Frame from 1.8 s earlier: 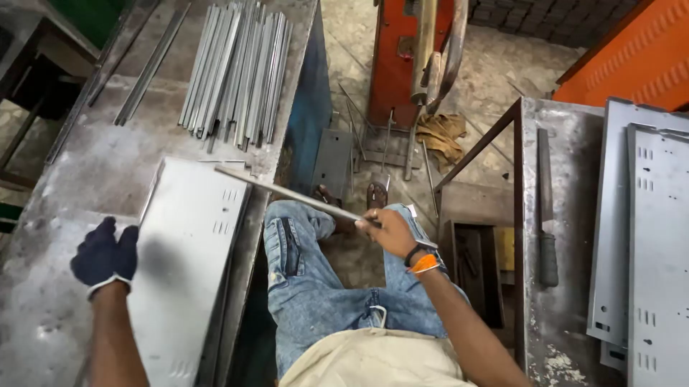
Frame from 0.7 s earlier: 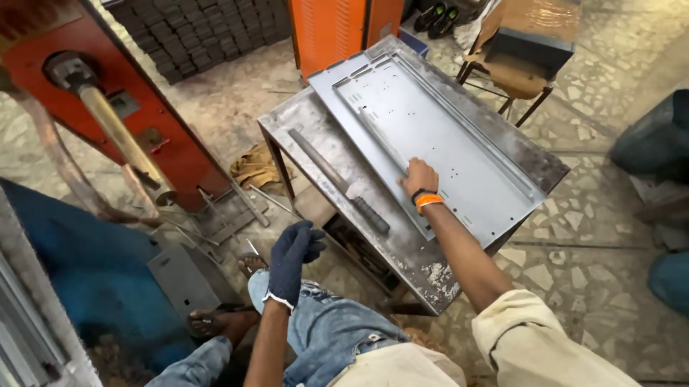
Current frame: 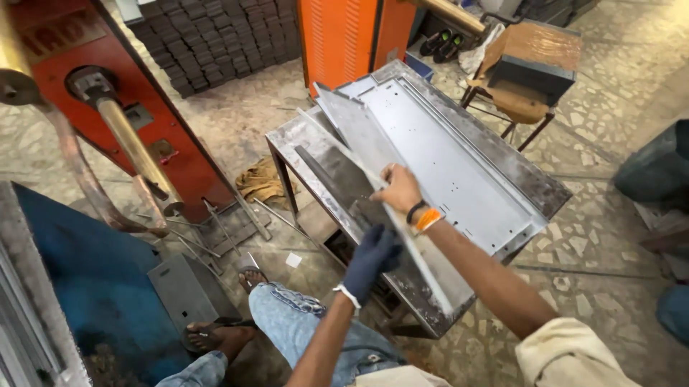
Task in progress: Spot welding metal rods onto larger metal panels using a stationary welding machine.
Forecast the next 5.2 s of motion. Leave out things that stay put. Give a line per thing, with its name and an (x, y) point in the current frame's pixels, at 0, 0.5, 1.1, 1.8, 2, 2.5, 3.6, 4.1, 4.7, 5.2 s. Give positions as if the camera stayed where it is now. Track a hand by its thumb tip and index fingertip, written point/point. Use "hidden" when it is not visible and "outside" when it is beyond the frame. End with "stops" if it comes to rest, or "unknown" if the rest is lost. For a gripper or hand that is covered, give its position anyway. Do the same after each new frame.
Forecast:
long metal guide bar: (371, 177) (400, 173) (268, 174) (173, 191) (132, 187) (162, 153) (166, 155) (164, 153) (163, 157) (146, 164)
grey vented metal panel: (388, 199) (338, 225) (194, 258) (160, 247) (145, 250) (191, 221) (193, 222) (186, 222) (182, 224) (179, 228)
left hand: (391, 235)/(393, 228) (315, 247)/(312, 228) (191, 311)/(178, 294) (165, 300)/(162, 282) (160, 300)/(157, 285) (117, 346)/(113, 325) outside (88, 382)/outside outside/(107, 385) outside
right hand: (372, 196)/(383, 181) (392, 179)/(392, 187) (270, 202)/(266, 199) (183, 184)/(185, 178) (135, 184)/(129, 146) (159, 156)/(195, 152) (159, 163)/(200, 159) (160, 162)/(193, 157) (153, 165)/(189, 160) (142, 170)/(174, 162)

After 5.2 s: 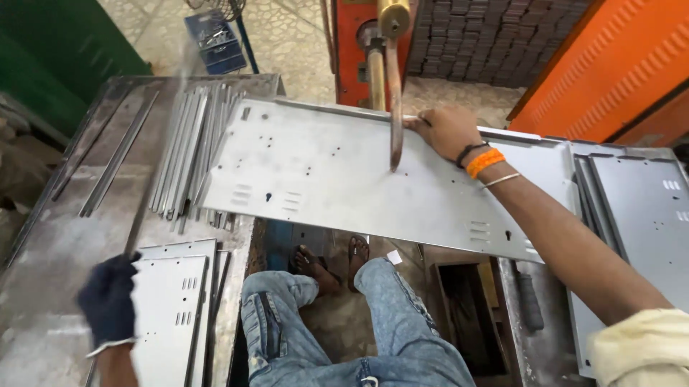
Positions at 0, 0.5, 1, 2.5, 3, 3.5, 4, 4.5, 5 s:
long metal guide bar: (409, 119) (404, 126) (406, 124) (388, 123) (388, 125) (389, 126) (401, 148) (409, 163) (449, 172)
grey vented metal panel: (388, 181) (381, 191) (392, 192) (391, 188) (390, 190) (387, 192) (400, 220) (408, 237) (445, 241)
thin metal channel strip: (142, 210) (357, 178) (421, 135) (388, 132) (390, 134) (392, 132) (406, 159) (416, 172) (458, 184)
left hand: (124, 270)/(130, 263) (231, 189)/(225, 186) (311, 134)/(298, 125) (257, 135)/(257, 124) (269, 138)/(264, 126) (267, 134)/(263, 130) (269, 163)/(272, 153) (280, 173)/(279, 166) (321, 173)/(321, 167)
right hand: (406, 122)/(426, 130) (401, 126)/(421, 131) (402, 124)/(416, 127) (404, 125)/(419, 128) (404, 128)/(420, 130) (408, 129)/(423, 129) (418, 153)/(436, 156) (430, 168)/(450, 174) (466, 176)/(483, 182)

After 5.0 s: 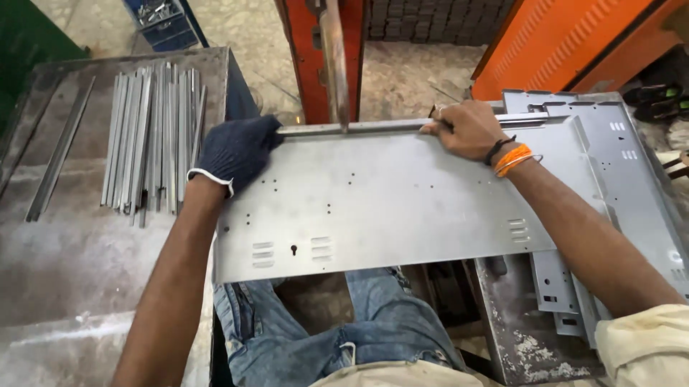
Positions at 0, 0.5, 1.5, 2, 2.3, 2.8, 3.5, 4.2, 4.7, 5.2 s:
long metal guide bar: (407, 125) (421, 120) (458, 116) (446, 114) (372, 120) (323, 124) (299, 131) (291, 121) (233, 146) (225, 144)
grey vented metal panel: (409, 196) (422, 191) (474, 186) (456, 186) (362, 200) (306, 204) (289, 210) (284, 202) (227, 224) (228, 222)
thin metal channel strip: (407, 130) (421, 125) (459, 120) (446, 120) (372, 126) (323, 130) (298, 136) (291, 127) (233, 151) (226, 150)
left hand: (275, 140)/(275, 134) (287, 135)/(282, 132) (315, 94)/(325, 90) (325, 118)/(316, 107) (234, 143)/(224, 130) (311, 138)/(303, 116) (328, 136)/(314, 131) (322, 130)/(304, 131) (261, 152)/(241, 154) (250, 152)/(235, 151)
right hand: (425, 128)/(443, 133) (433, 124)/(452, 123) (471, 122)/(508, 122) (452, 124)/(489, 129) (414, 125)/(423, 116) (380, 128)/(397, 135) (380, 131)/(394, 128) (383, 123)/(391, 125) (397, 130)/(389, 123) (392, 128)/(380, 112)

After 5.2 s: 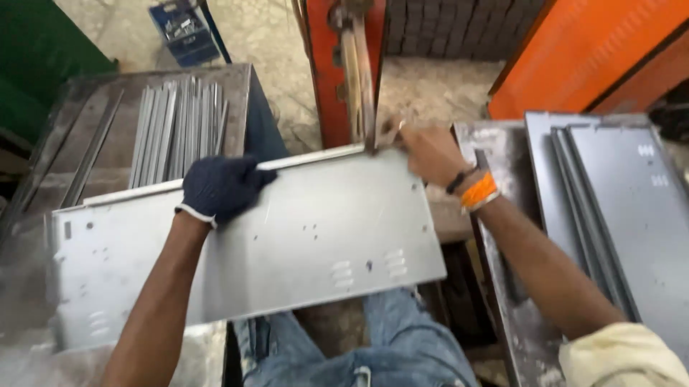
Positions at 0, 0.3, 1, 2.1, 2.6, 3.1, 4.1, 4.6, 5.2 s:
long metal guide bar: (248, 169) (279, 220) (350, 300) (361, 289) (439, 282) (324, 278) (492, 256) (621, 275) (604, 235)
grey vented metal panel: (248, 245) (278, 306) outside outside outside outside (188, 308) stops
grey vented metal panel: (641, 220) (641, 220) (641, 220) (641, 220) (641, 220) (641, 220) (641, 220) (649, 251) (609, 263)
thin metal channel strip: (248, 174) (278, 224) (349, 305) (309, 306) (248, 328) (130, 365) hidden hidden hidden
left hand: (271, 177)/(256, 175) (297, 225)/(277, 228) (353, 322)/(335, 303) (350, 313)/(334, 295) (303, 296)/(292, 290) (142, 332)/(136, 339) (460, 274)/(464, 253) (499, 278)/(500, 271) (569, 286)/(565, 278)
right hand: (411, 153)/(400, 137) (429, 195)/(422, 177) (440, 309)/(445, 284) (349, 306)/(355, 285) (470, 300)/(488, 297) (350, 291)/(356, 287) (500, 271)/(506, 269) (603, 252)/(618, 255) (587, 229)/(596, 227)

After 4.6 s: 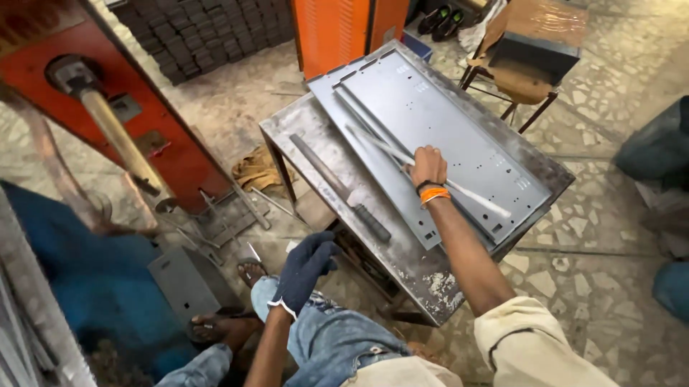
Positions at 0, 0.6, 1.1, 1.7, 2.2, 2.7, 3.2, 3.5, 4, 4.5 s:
long metal guide bar: (427, 172) (398, 152) (392, 138) (283, 180) (268, 149) (146, 175) (130, 159) (134, 154) (161, 149) (156, 148)
grey vented metal panel: (441, 140) (424, 165) (338, 202) (206, 240) (135, 256) (145, 239) (165, 232) (161, 222) (179, 222) (170, 228)
left hand: (327, 245)/(332, 236) (374, 217)/(377, 209) (305, 217)/(303, 201) (156, 293)/(157, 272) (50, 309)/(36, 303) (24, 305)/outside outside outside (19, 357)/outside outside
right hand: (409, 163)/(418, 159) (386, 154)/(391, 149) (382, 141)/(389, 146) (262, 192)/(257, 173) (261, 146)/(258, 141) (152, 172)/(158, 156) (129, 160)/(150, 141) (142, 157)/(154, 144) (166, 158)/(183, 144) (160, 155)/(175, 145)

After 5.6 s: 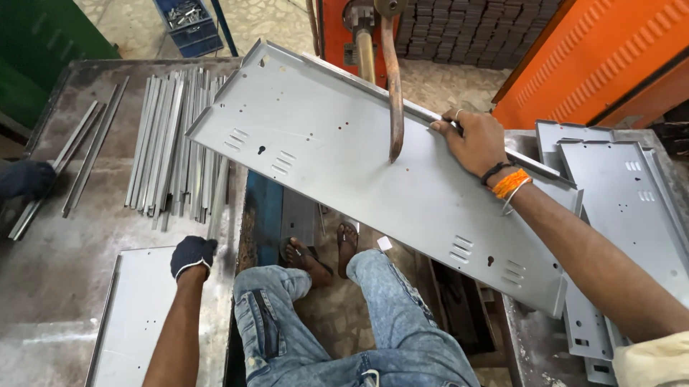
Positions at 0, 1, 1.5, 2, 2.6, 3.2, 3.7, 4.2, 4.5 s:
long metal guide bar: (431, 115) (434, 117) (403, 112) (397, 117) (392, 114) (389, 114) (389, 114) (393, 115) (395, 117)
grey vented metal panel: (388, 177) (389, 177) (387, 178) (388, 193) (387, 184) (385, 180) (387, 181) stops
thin metal channel strip: (219, 193) (197, 197) (216, 170) (396, 140) (392, 121) (389, 119) (389, 120) (393, 122) (394, 122)
left hand: (215, 242)/(205, 251) (181, 242)/(188, 245) (70, 240)/(76, 238) (274, 158)/(257, 150) (247, 133)/(247, 126) (244, 122)/(245, 107) (243, 120)/(245, 103) (260, 126)/(265, 113) (261, 127)/(257, 127)
right hand: (433, 124)/(443, 121) (436, 124)/(446, 120) (416, 120)/(426, 112) (412, 116)/(411, 112) (419, 118)/(415, 108) (413, 118)/(412, 107) (411, 119)/(410, 110) (413, 119)/(411, 111) (412, 117)/(418, 116)

